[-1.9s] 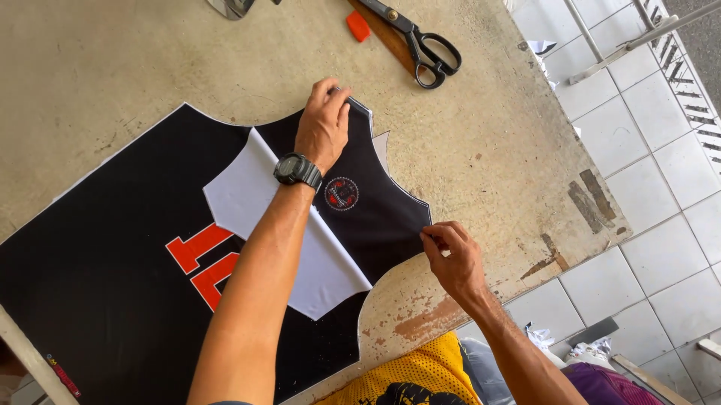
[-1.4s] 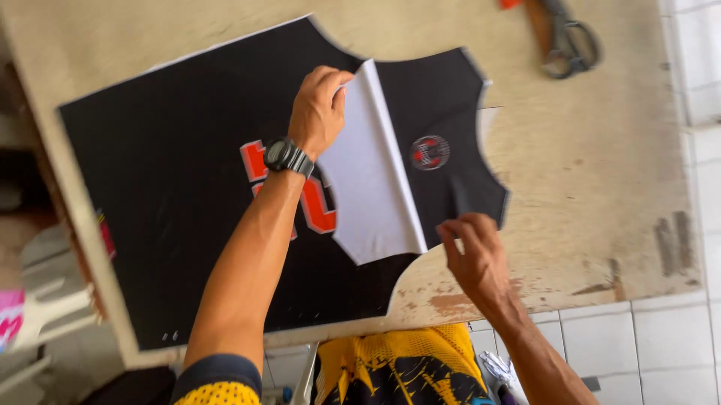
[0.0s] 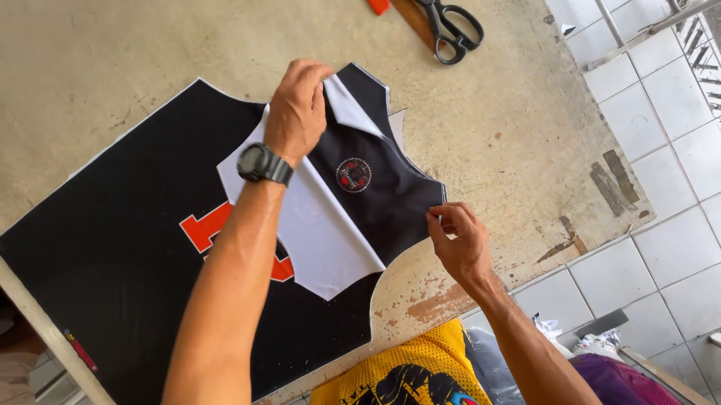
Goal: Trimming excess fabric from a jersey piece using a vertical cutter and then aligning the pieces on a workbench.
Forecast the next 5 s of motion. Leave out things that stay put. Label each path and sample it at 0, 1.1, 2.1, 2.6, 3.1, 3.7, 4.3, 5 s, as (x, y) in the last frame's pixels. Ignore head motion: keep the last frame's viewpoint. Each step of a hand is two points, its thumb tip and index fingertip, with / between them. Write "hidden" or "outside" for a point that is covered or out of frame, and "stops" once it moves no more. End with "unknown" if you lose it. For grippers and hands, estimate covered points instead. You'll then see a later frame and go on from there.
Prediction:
black jersey panel with round logo: (370, 180) (356, 165) (356, 165) (356, 165) hidden hidden hidden hidden
black jersey panel with round logo: (321, 236) (321, 236) (293, 205) (323, 210) (383, 176) (356, 173) stops
black jersey panel with round logo: hidden hidden hidden (314, 238) (314, 238) (314, 238) (314, 238) (285, 207)
left hand: (317, 93)/(332, 87) (251, 178)/(258, 172) (254, 196)/(266, 183) (254, 157)/(268, 148) (369, 89)/(369, 80) (258, 155)/(257, 139) (360, 125)/(365, 107) (216, 192)/(207, 175)
right hand: (429, 219)/(428, 213) (344, 263)/(349, 257) (327, 279)/(337, 279) (399, 227)/(386, 225) (454, 215)/(455, 213) (407, 228)/(400, 214) (436, 202)/(421, 187) (316, 280)/(325, 274)

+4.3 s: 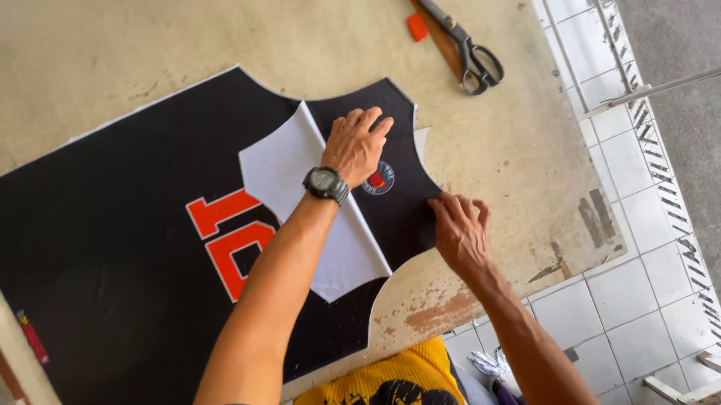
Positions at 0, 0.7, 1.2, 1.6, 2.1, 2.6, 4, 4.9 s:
black jersey panel with round logo: (332, 242) (300, 201) (306, 190) (377, 190) (401, 188) (396, 192) (396, 192) hidden
black jersey panel with orange number 0: hidden hidden hidden (339, 237) (339, 237) (339, 237) (379, 191) (389, 175)
left hand: (379, 136)/(387, 120) (233, 177)/(230, 158) (274, 207)/(297, 189) (308, 117)/(335, 105) (395, 115)/(394, 105) (392, 106)/(376, 77) (322, 102)/(342, 93) (371, 110)/(366, 90)
right hand: (442, 216)/(431, 200) (315, 280)/(324, 275) (345, 257)/(347, 254) (432, 233)/(432, 228) (462, 224)/(464, 219) (444, 218)/(442, 203) (449, 235)/(440, 230) (455, 222)/(445, 208)

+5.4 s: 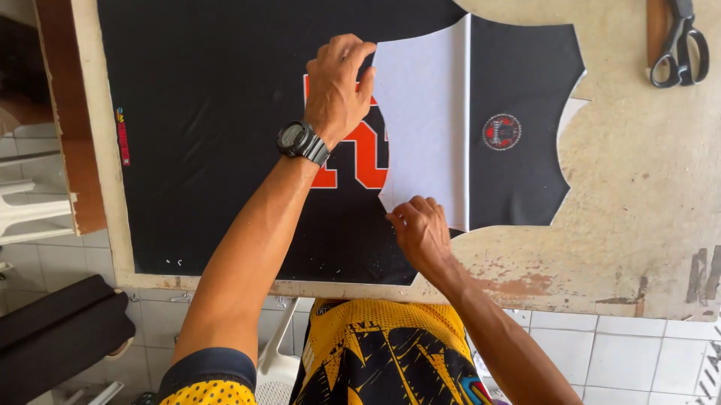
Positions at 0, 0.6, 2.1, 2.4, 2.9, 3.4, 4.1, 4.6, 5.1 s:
black jersey panel with orange number 12: (276, 124) (300, 132) (333, 133) (303, 141) (284, 166) (294, 160) (307, 143) (286, 104) (290, 52)
left hand: (371, 69)/(375, 49) (401, 81)/(418, 74) (453, 230)/(460, 219) (268, 239)/(273, 230) (143, 263)/(137, 252) (148, 263)/(152, 253) (155, 265)/(151, 260) (86, 101)/(90, 99) outside
right hand: (389, 215)/(399, 213) (511, 192)/(502, 184) (552, 133)/(539, 122) (458, 188)/(453, 181) (401, 285)/(401, 278) (403, 279)/(401, 274) (399, 211)/(403, 207) (416, 81)/(420, 70) outside

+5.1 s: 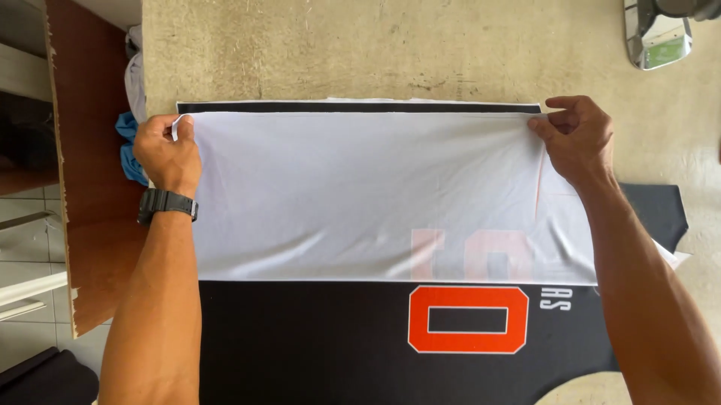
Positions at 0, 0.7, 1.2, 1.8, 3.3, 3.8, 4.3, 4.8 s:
black jersey panel with orange number 12: (389, 194) (394, 192) (399, 205) (466, 219) (524, 204) (529, 204) (481, 199) (478, 204)
left hand: (184, 119)/(181, 119) (184, 105)/(177, 106) (312, 210)/(304, 196) (619, 232)/(644, 220) (647, 197)/(649, 195) (641, 178)/(651, 170) (558, 146)/(554, 127) (694, 224)/(717, 208)
right hand: (533, 121)/(548, 107) (532, 112)/(554, 97) (594, 312)/(602, 306) (683, 269)/(692, 260) (677, 278)/(683, 274) (684, 264)/(686, 264) (675, 232)/(682, 228) outside

